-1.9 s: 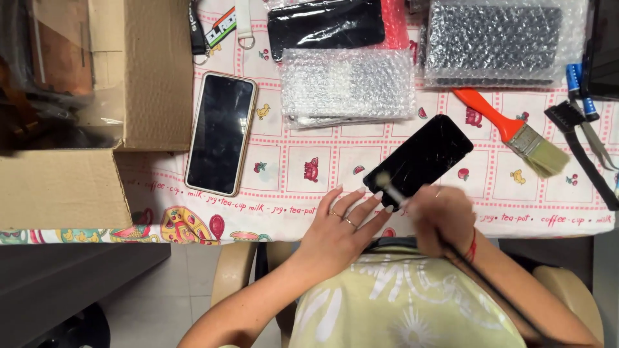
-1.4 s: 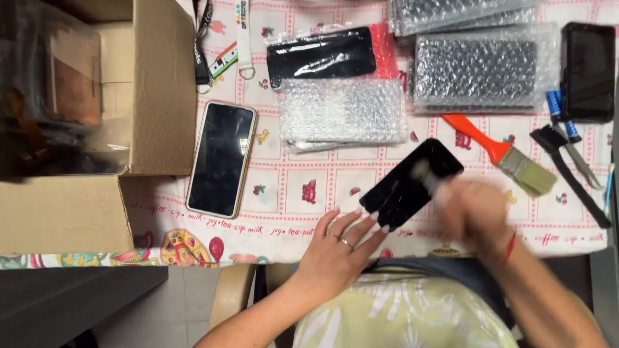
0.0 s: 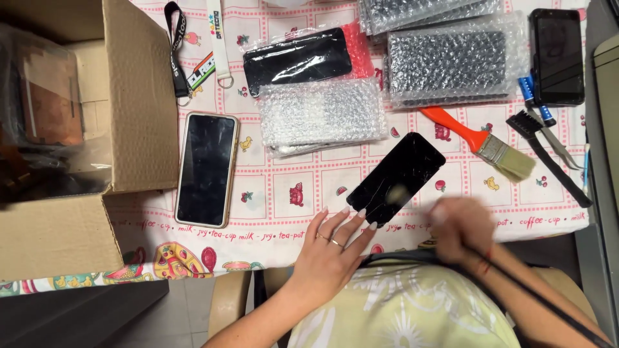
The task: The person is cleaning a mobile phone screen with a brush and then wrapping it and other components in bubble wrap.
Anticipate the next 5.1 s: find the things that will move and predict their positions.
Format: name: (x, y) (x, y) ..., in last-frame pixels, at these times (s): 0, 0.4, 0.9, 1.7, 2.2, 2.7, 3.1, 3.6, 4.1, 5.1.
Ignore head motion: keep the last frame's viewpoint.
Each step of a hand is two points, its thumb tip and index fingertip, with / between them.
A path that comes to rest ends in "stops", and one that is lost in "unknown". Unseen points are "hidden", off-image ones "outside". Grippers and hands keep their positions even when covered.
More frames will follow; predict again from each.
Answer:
thin black-handled brush: (498, 269) (446, 291) (461, 151) (466, 164) stops
bubble wrap pouch with small label: (323, 113) (323, 113) (323, 113) (332, 122) (297, 226) (318, 280) (318, 271) (329, 277) (331, 263) (328, 215)
left hand: (365, 251)/(373, 230) (365, 253)/(372, 230) (365, 257)/(369, 236) (318, 224)/(290, 187) (268, 254)/(302, 175) (321, 284)/(355, 274) (313, 272)/(363, 246) (313, 301)/(365, 247) (316, 266)/(346, 227) (313, 245)/(314, 194)
right hand: (440, 213)/(433, 214) (412, 233)/(414, 237) (454, 163)/(479, 160) (387, 170)/(378, 174) (344, 236)/(350, 256) (365, 253)/(367, 226) (375, 246)/(373, 247) (386, 264)/(395, 276) (392, 287)/(396, 282) (406, 218)/(401, 206)

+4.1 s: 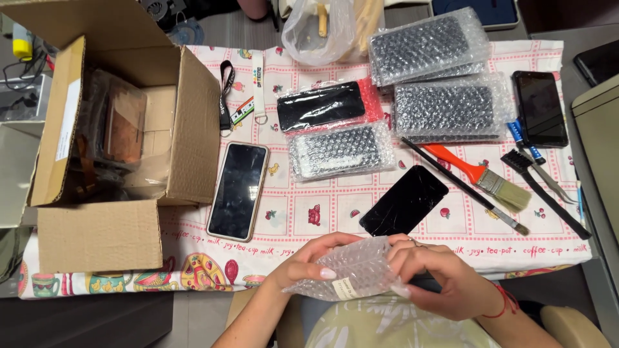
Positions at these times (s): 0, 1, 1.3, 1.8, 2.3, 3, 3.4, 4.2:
cracked black phone screen: (404, 203) (404, 203) (403, 212) (382, 239) (383, 243) (384, 256) (439, 227) (473, 228)
bubble wrap pouch with small label: (346, 271) (344, 229) (336, 221) (324, 216) (319, 217) (322, 220) (328, 219) (360, 237)
left hand: (332, 274)/(360, 243) (330, 252)/(332, 210) (327, 250)/(320, 196) (318, 244)/(310, 196) (314, 240)/(308, 197) (317, 241)/(313, 200) (331, 253)/(296, 208) (355, 268)/(338, 213)
right hand: (401, 287)/(404, 283) (413, 230)/(408, 219) (389, 238)/(395, 204) (403, 264)/(408, 211) (409, 253)/(426, 230) (403, 281)/(406, 235) (444, 262)/(485, 223) (512, 271)/(553, 194)

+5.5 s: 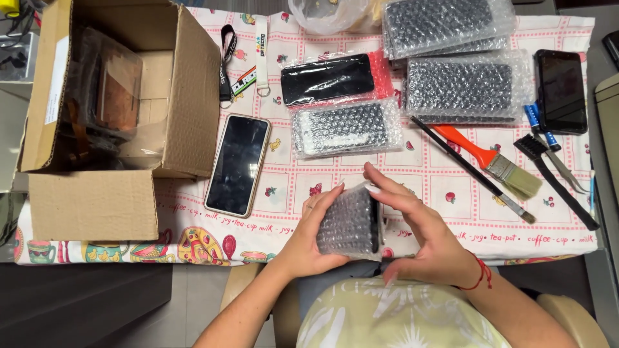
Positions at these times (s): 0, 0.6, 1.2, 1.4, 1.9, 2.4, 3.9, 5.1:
cracked black phone screen: (352, 222) (361, 246) (368, 224) (368, 217) (357, 212) (365, 212) (364, 213) (356, 239)
bubble wrap pouch with small label: (348, 223) (349, 258) (354, 248) (352, 245) (348, 240) (350, 238) (349, 241) (348, 248)
left hand: (352, 256)/(342, 190) (339, 283)/(380, 266) (337, 285)/(382, 272) (337, 283)/(378, 279) (340, 281)/(378, 258) (334, 279)/(375, 271) (331, 279)/(379, 255) (328, 265)/(383, 273)
right hand: (384, 281)/(372, 195) (394, 208)/(403, 205) (411, 187)/(422, 175) (404, 227)/(415, 170) (392, 236)/(386, 228) (403, 208)/(411, 204) (394, 215)/(399, 211) (393, 207)/(391, 196)

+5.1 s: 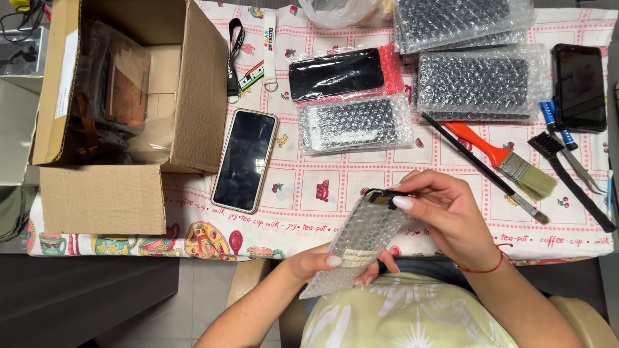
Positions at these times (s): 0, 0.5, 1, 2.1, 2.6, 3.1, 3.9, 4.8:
cracked black phone screen: (365, 235) (359, 243) (356, 248) (352, 264) (340, 259) (345, 262) (355, 276) (390, 222)
bubble wrap pouch with small label: (356, 245) (354, 250) (351, 253) (347, 267) (337, 262) (343, 263) (355, 276) (390, 222)
left hand: (335, 261)/(392, 270) (337, 261)/(389, 259) (331, 261)/(392, 257) (345, 283)/(392, 250) (337, 266)/(373, 253) (319, 256)/(388, 262) (317, 286)/(391, 270) (361, 241)/(359, 194)
right hand: (403, 203)/(400, 192) (394, 212)/(391, 201) (394, 219)/(389, 209) (394, 254)/(382, 252) (371, 254)/(372, 246) (387, 242)/(382, 240) (390, 231)/(392, 227) (459, 166)/(420, 164)

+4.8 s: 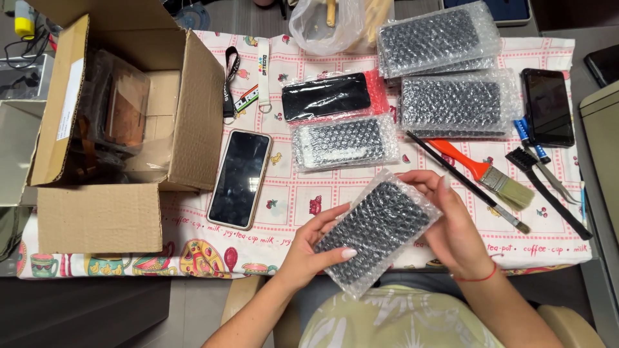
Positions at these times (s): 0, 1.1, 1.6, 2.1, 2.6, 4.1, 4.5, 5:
cracked black phone screen: (378, 233) (457, 98) (449, 102) (442, 99) stops
bubble wrap pouch with small label: (378, 233) (459, 98) (452, 102) (445, 99) (450, 98) stops
bubble-wrapped white phone part: (345, 142) (345, 142) (345, 142) (345, 142) (335, 144) (320, 139) (324, 180) (339, 141)
bubble wrap pouch with large label: hidden hidden hidden hidden hidden (329, 169) (335, 206) (334, 203)
phone screen with orange flex cable: hidden hidden hidden hidden hidden (329, 169) (335, 206) (334, 203)
left hand: (352, 252)/(349, 207) (339, 236)/(343, 200) (336, 233)/(342, 201) (336, 234)/(345, 210) (333, 236)/(347, 220) (306, 208)/(333, 196) (316, 210)/(339, 207) (339, 228)/(340, 232)
right hand: (439, 178)/(404, 178) (517, 89)/(527, 93) (443, 134)/(440, 94) (436, 135)/(445, 82) (348, 174)/(339, 121) (324, 165)/(323, 117) (330, 194)/(317, 161) (334, 158)/(334, 132)

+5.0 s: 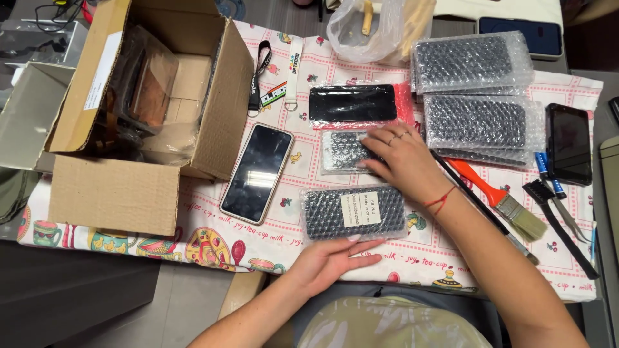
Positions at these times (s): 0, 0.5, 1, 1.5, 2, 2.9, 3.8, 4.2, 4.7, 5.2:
bubble wrap pouch with large label: (354, 212) (353, 230) (351, 212) (362, 213) (365, 220) (395, 216) (390, 205) (332, 153) (371, 185) (386, 182)
phone screen with orange flex cable: (354, 212) (351, 231) (351, 213) (362, 214) (367, 224) (396, 216) (483, 193) (445, 210) (392, 227) (388, 230)
left hand: (355, 238)/(357, 242) (342, 228)/(335, 227) (289, 191)/(337, 184) (310, 195)/(340, 189) (320, 200)/(346, 196) (354, 236)/(362, 233) (345, 222)/(344, 235) (312, 204)/(317, 210) (337, 221)/(338, 217) (328, 213)/(319, 190)
right hand: (358, 167)/(361, 141) (392, 173)/(379, 162) (404, 204)/(409, 180) (424, 205)/(417, 193) (420, 216)/(423, 198) (443, 204)/(434, 190) (540, 185)/(533, 178) (487, 198)/(492, 178) (435, 207)/(435, 187) (434, 188)/(430, 188)

